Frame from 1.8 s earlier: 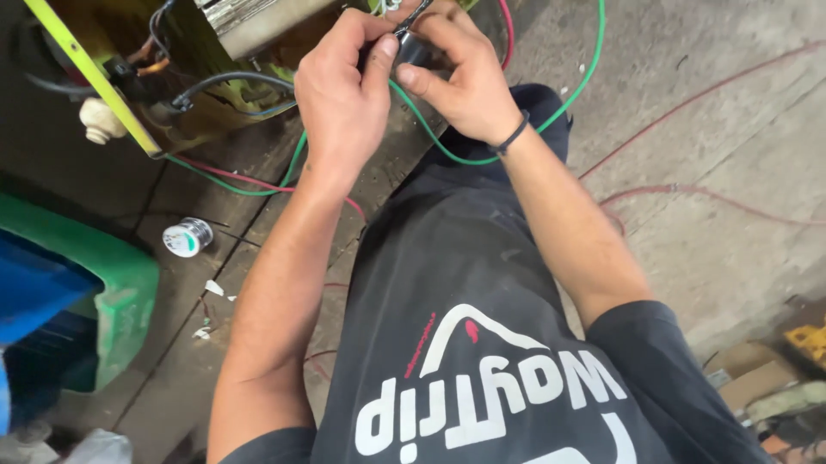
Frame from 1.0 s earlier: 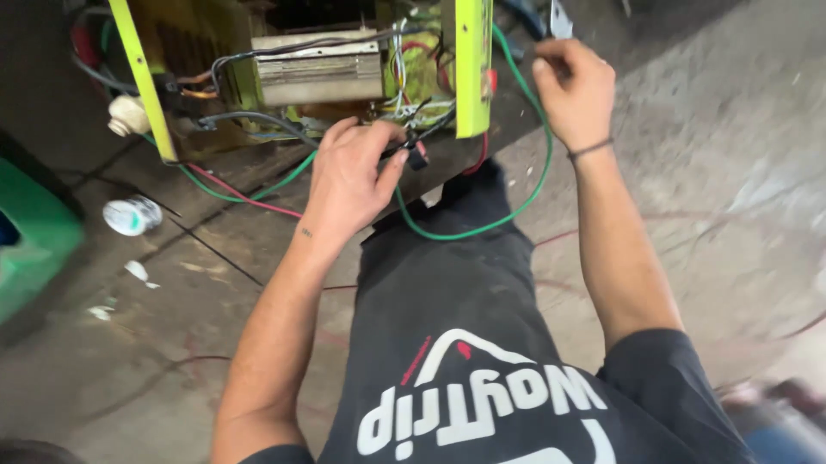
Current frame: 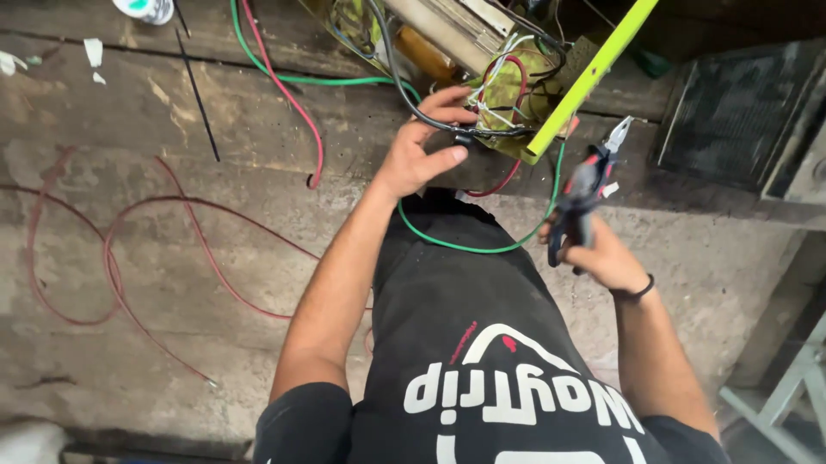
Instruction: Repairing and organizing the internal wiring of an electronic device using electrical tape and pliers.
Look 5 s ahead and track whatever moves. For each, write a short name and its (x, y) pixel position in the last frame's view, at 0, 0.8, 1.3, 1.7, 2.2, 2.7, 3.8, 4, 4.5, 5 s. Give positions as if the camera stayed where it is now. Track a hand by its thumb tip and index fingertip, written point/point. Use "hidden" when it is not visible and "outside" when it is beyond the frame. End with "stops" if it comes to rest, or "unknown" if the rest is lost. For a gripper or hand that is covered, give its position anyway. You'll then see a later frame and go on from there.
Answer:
black electrical tape roll: (461, 140) (461, 153) (455, 164) (455, 166) (455, 168) (453, 168) (405, 165) (377, 138) hidden hidden
gray-blue handled cutting pliers: (576, 213) (503, 175) (496, 175) (494, 173) (483, 170) (484, 176) (603, 172) (655, 109) (641, 50) (641, 50)
thick black cable: (416, 108) (420, 94) (420, 98) (431, 115) (452, 137) (457, 141) (438, 116) (438, 116) (413, 75) (389, 26)
left hand: (464, 151)/(469, 112) (455, 174)/(468, 124) (449, 175)/(470, 94) (446, 179)/(448, 152) (445, 181)/(450, 150) (442, 183)/(452, 153) (417, 170)/(417, 153) (387, 148)/(383, 127) (440, 106)/(442, 117) (445, 116)/(441, 112)
right hand: (561, 251)/(553, 210) (515, 220)/(525, 171) (524, 218)/(524, 181) (532, 222)/(535, 195) (533, 217)/(530, 182) (524, 218)/(545, 198) (592, 224)/(587, 184) (631, 140)/(643, 108) (556, 178)/(554, 181) (478, 100)/(470, 100)

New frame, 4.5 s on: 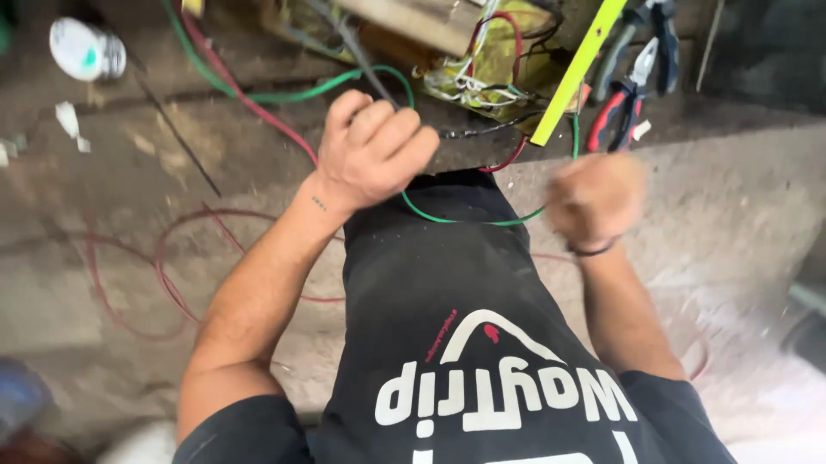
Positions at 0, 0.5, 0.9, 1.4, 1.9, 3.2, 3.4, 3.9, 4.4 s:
thick black cable: (385, 95) (346, 42) (350, 45) (402, 105) (446, 22) outside outside outside outside
left hand: (422, 129)/(428, 137) (432, 129)/(427, 124) (433, 112)/(446, 106) (362, 55)/(360, 70) outside outside outside outside outside
right hand: (572, 164)/(570, 169) (463, 114)/(455, 111) (469, 105)/(468, 124) (469, 97)/(476, 123) (504, 75)/(511, 90) (496, 9)/outside (487, 6)/(486, 1) (471, 13)/outside outside

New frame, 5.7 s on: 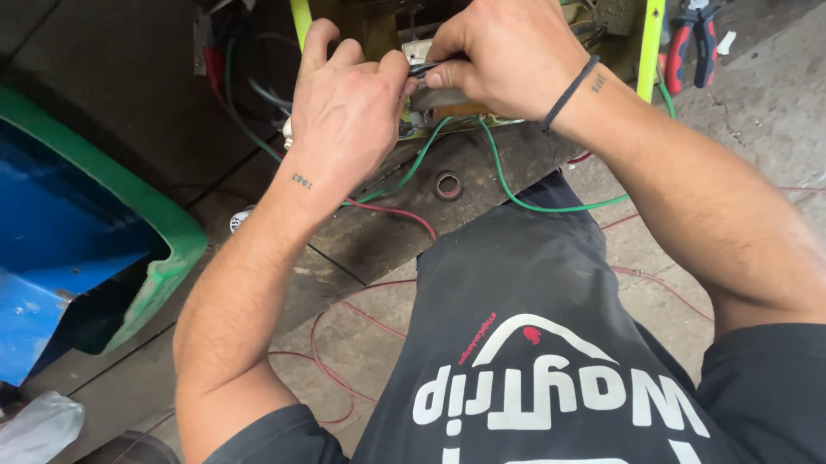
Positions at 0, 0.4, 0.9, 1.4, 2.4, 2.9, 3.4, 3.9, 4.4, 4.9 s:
thick black cable: (421, 70) (433, 68) (460, 66) (466, 66) (477, 72) (470, 59) (465, 66) (463, 60) (464, 67) (464, 67)
left hand: (410, 74)/(381, 92) (408, 77)/(379, 94) (408, 78)/(378, 92) (404, 77)/(374, 97) (378, 89)/(417, 52) (404, 72)/(377, 89) (416, 86)/(385, 78) (404, 86)/(384, 78) (323, 214)/(260, 159) (430, 330)/(368, 302)
right hand: (428, 78)/(432, 64) (468, 69)/(492, 62) (556, 53)/(561, 56) (572, 47)/(569, 55) unknown

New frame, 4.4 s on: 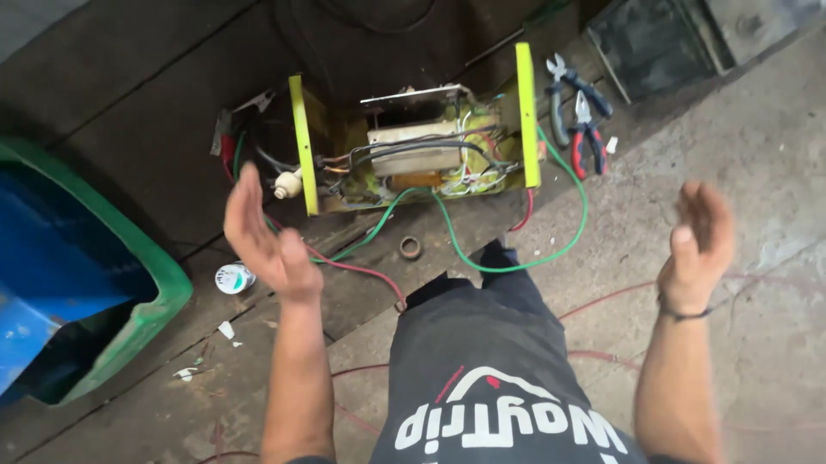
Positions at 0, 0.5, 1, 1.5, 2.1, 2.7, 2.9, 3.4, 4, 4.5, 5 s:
black electrical tape roll: (409, 247) (409, 247) (409, 247) (409, 247) (449, 329) (534, 422) (519, 430) (476, 366) (399, 339) (415, 340) (435, 337)
left hand: (300, 223)/(259, 180) (379, 323)/(330, 300) (385, 401)/(359, 387) (395, 275)/(385, 239) (443, 339)/(463, 314) (542, 448)/(553, 420) (532, 447)/(543, 436) (475, 378)/(481, 372) (391, 339)/(395, 331) (403, 338)/(410, 330) (422, 329)/(427, 323)
right hand: (671, 232)/(695, 193) (624, 166)/(625, 146) (589, 172)/(584, 168) (500, 261)/(494, 255) (447, 351)/(475, 309) (535, 456)/(562, 429) outside/(555, 443) (475, 395)/(489, 371) (398, 353)/(412, 338) (413, 355)/(425, 337) (436, 353)/(446, 330)

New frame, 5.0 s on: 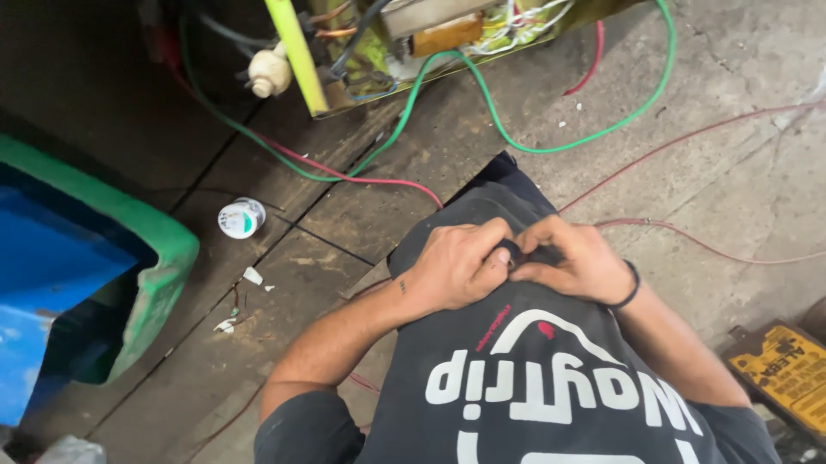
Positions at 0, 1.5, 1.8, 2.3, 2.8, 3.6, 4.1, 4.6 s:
black electrical tape roll: (508, 255) (478, 249) (481, 223) (467, 184) (445, 111) (406, 52) (410, 36) (406, 33)
thick black cable: (368, 18) (368, 18) (368, 18) (368, 18) (368, 18) outside stops
left hand: (506, 255)/(506, 244) (479, 226)/(488, 241) (500, 243)/(495, 193) (490, 198)/(472, 164) (420, 112)/(398, 47) (356, 1)/(342, 9) (371, 2)/(343, 15) (369, 2)/(346, 7)
right hand: (517, 274)/(524, 246) (508, 248)/(505, 234) (504, 224)/(507, 219) (496, 203)/(501, 191) (457, 106)/(469, 91) (395, 6)/outside outside outside

